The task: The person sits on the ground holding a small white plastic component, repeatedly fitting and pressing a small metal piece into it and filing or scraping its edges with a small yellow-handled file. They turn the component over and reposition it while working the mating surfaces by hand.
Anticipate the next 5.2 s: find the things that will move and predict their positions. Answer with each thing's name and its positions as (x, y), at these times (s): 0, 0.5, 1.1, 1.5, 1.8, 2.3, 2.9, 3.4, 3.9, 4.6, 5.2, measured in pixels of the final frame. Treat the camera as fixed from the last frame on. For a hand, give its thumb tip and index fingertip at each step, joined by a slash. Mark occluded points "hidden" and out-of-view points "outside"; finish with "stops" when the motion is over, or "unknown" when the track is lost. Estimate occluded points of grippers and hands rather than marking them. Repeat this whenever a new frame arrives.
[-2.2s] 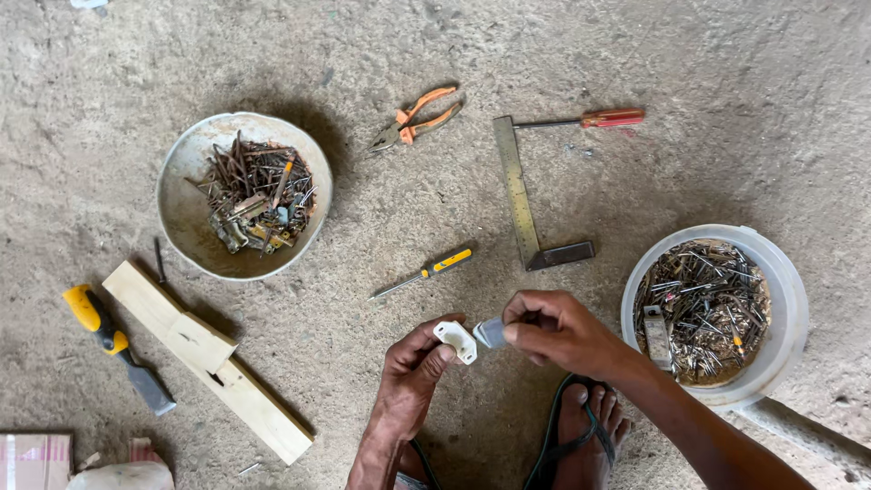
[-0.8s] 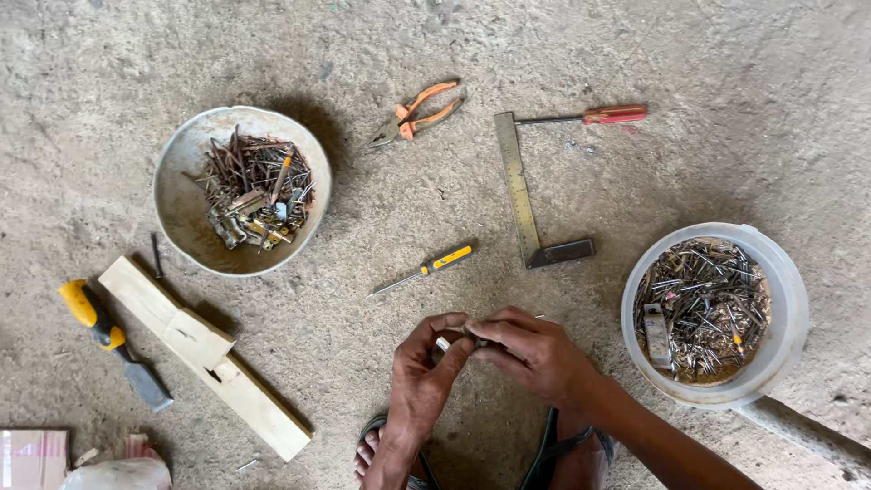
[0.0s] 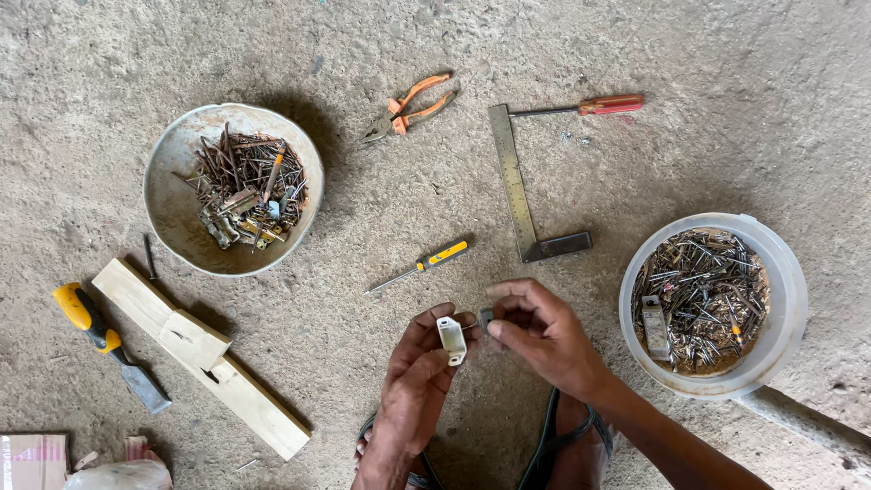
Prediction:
white plastic catch housing: (450, 340) (462, 327) (470, 323) (461, 323) (465, 322) (462, 329) (460, 318) (459, 321) (464, 331) (476, 322) (474, 323)
small dark magnet block: (486, 320) (474, 334) (484, 330) (490, 327) hidden hidden hidden hidden hidden hidden hidden
left hand: (448, 347)/(454, 309) (458, 341)/(450, 317) (470, 342)/(464, 324) (454, 335)/(454, 318) (466, 333)/(468, 321) (469, 332)/(470, 317) (464, 324)/(469, 311) (463, 328)/(464, 311) (463, 332)/(466, 317) (474, 344)/(470, 317) (473, 330)/(470, 312)
right hand: (492, 329)/(487, 310) (481, 349)/(481, 329) (481, 344)/(487, 334) (493, 328)/(481, 309) (493, 340)/(478, 314) (488, 347)/(483, 332) (482, 339)/(477, 317) (484, 340)/(479, 321) (492, 335)/(478, 320) (496, 323)/(482, 313) (498, 321)/(481, 311)

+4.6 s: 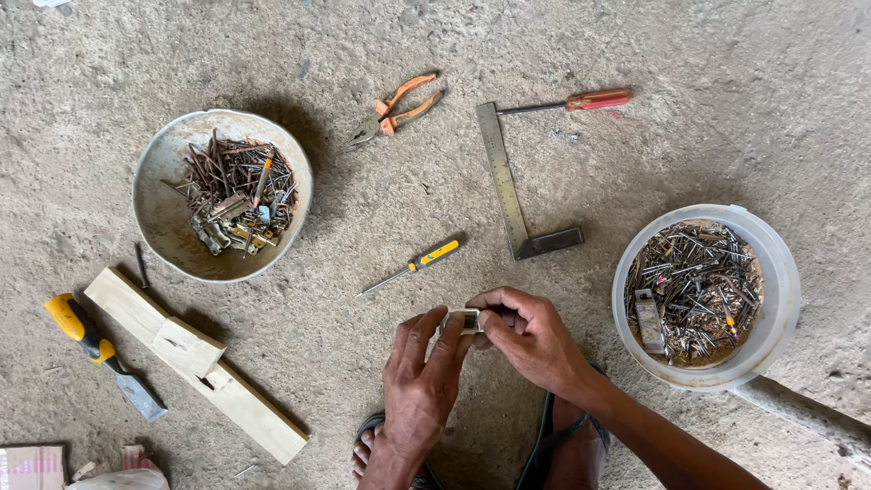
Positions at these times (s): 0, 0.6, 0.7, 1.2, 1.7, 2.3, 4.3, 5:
white plastic catch housing: (464, 321) (461, 322) (459, 321) (451, 330) (463, 315) (464, 325) hidden (400, 328)
left hand: (462, 343)/(458, 317) (461, 329)/(457, 312) (464, 327)/(465, 321) (458, 331)/(457, 328) (438, 313)/(445, 323) (455, 327)/(460, 329) (386, 291)/(394, 294) (359, 348)/(363, 348)
right hand: (484, 321)/(471, 312) (485, 319)/(468, 310) (482, 321)/(466, 310) (479, 325)/(465, 313) (482, 323)/(458, 305) (479, 324)/(466, 295) (379, 296)/(388, 277) (391, 347)/(384, 306)

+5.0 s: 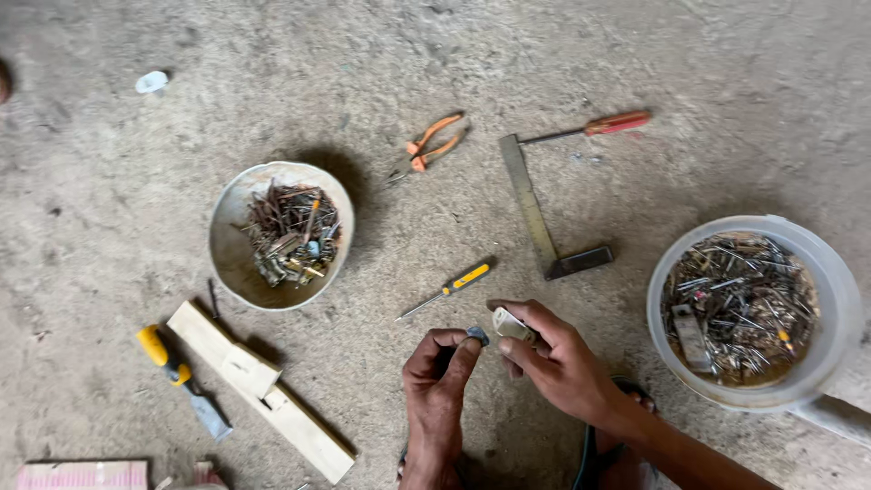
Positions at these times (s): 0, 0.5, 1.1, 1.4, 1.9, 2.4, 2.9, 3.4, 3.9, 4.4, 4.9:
white plastic catch housing: (510, 325) (487, 341) (481, 343) (497, 334) (489, 340) (489, 345) (486, 349) (480, 352) (478, 343) (476, 341) (490, 329)
small dark magnet block: (476, 335) (480, 343) hidden hidden hidden (451, 367) (446, 363) (458, 362) hidden hidden hidden
left hand: (473, 344)/(477, 345) (481, 353)/(484, 354) (474, 357)/(473, 348) (501, 360)/(488, 342) (488, 350)/(482, 348) (450, 380)/(451, 356) (444, 364)/(448, 354) (455, 370)/(457, 363) (476, 362)/(475, 355) (473, 357)/(467, 354) (483, 374)/(482, 338)
right hand: (504, 343)/(492, 305) (503, 373)/(485, 320) (494, 371)/(478, 330) (504, 356)/(485, 324) (506, 365)/(482, 317) (501, 352)/(486, 336) (499, 357)/(486, 338) (494, 361)/(483, 341) (492, 362)/(481, 341) (488, 359)/(482, 343) (504, 346)/(495, 331)

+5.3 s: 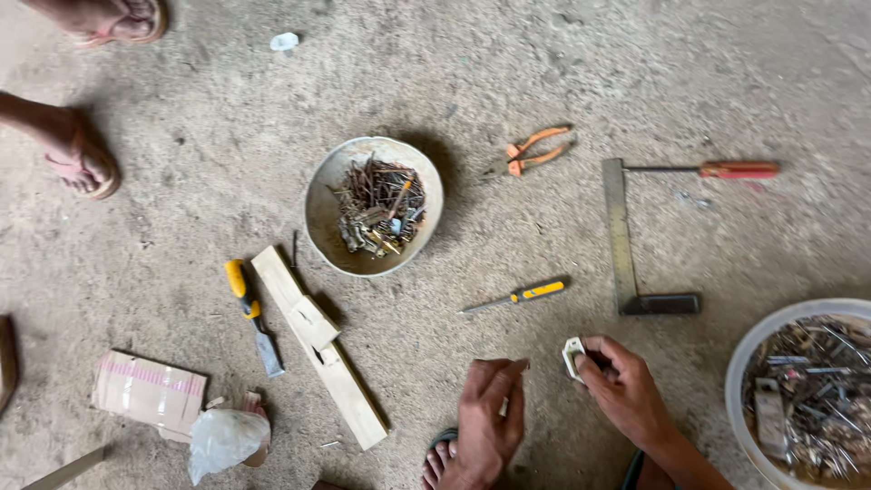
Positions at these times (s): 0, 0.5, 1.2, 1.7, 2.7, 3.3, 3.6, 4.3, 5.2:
white plastic catch housing: (574, 358) (543, 361) (517, 352) (515, 364) (515, 373) (500, 370) (502, 370) (515, 366) (510, 373)
small shiny bluish metal piece: (396, 226) (425, 270) (474, 345) (487, 353) (515, 372) hidden hidden hidden hidden
left hand: (515, 383)/(523, 363) (383, 215)/(391, 205) (469, 344)/(474, 342) (504, 369)/(506, 362) (520, 379)/(521, 372) (493, 365)/(508, 357) (496, 370)/(508, 358) (506, 377)/(503, 349) (512, 377)/(515, 367)
right hand: (579, 363)/(573, 354) (546, 362)/(540, 353) (529, 360)/(519, 343) (525, 372)/(517, 354) (532, 384)/(520, 369) (524, 390)/(512, 347) (516, 397)/(509, 348) (538, 383)/(515, 361) (536, 377)/(521, 359)

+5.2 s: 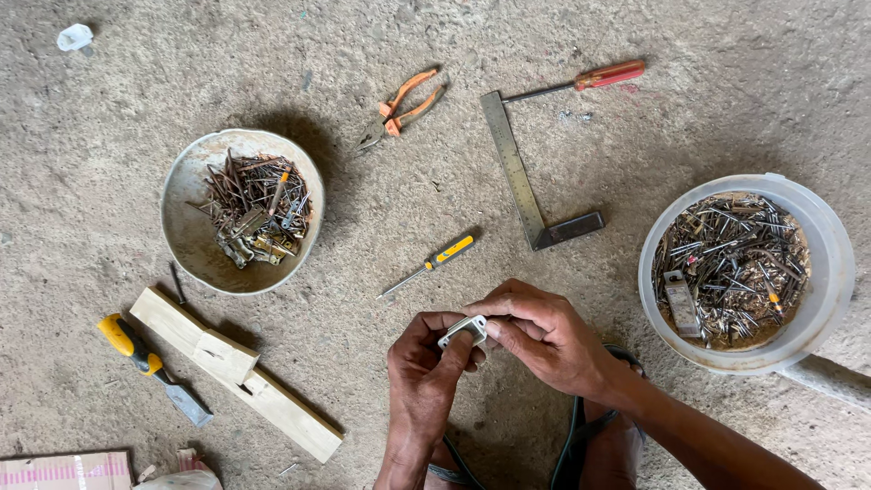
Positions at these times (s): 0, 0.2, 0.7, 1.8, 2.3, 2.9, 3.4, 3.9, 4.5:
white plastic catch housing: (464, 332) (461, 330) (419, 323) (457, 343) (467, 342) (482, 327) (484, 326) (492, 327) (481, 331)
flat grey metal plate: hidden hidden (501, 318) (534, 304) (527, 308) (505, 326) (499, 319) (496, 324) (483, 332)
left hand: (467, 335)/(468, 323) (463, 333)/(463, 326) (417, 330)/(419, 319) (462, 343)/(462, 333) (464, 348)/(468, 329) (474, 338)/(478, 318) (477, 337)/(478, 316) (491, 340)/(488, 322) (484, 342)/(483, 326)
right hand: (490, 329)/(470, 314) (486, 324)/(465, 315) (508, 328)/(515, 312) (544, 303)/(540, 290) (540, 311)/(532, 303) (521, 328)/(515, 316) (521, 326)/(520, 298) (513, 337)/(514, 325) (502, 349)/(493, 331)

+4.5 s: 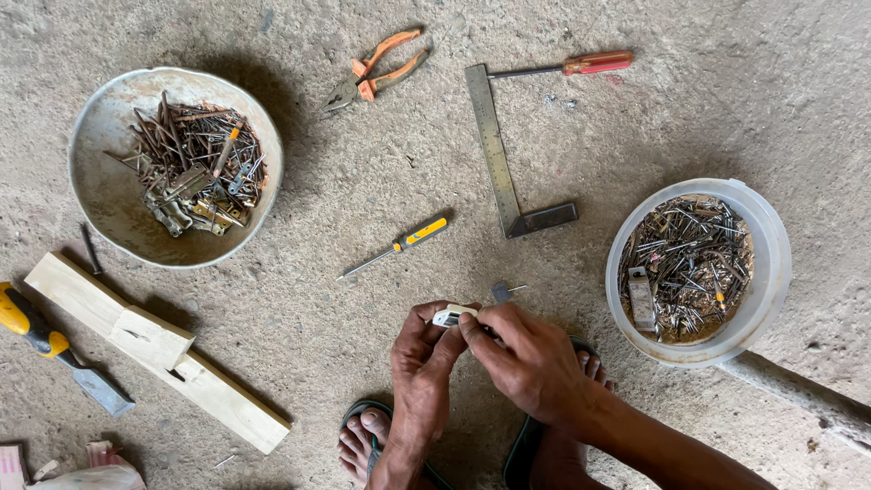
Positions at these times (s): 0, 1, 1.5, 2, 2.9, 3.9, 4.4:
white plastic catch housing: (453, 317) (462, 317) (465, 318) (465, 319) (475, 330) (466, 319) (459, 310)
left hand: (455, 330)/(455, 312) (462, 338)/(450, 292) (467, 339)/(458, 308) (468, 339)/(464, 322) (468, 346)/(467, 334) (463, 324)/(462, 322) (460, 316)/(460, 311)
right hand: (474, 337)/(466, 319) (485, 314)/(467, 305) (491, 332)/(473, 307) (487, 326)/(475, 322) (491, 346)/(478, 328) (479, 326)/(469, 313) (476, 312)/(463, 302)

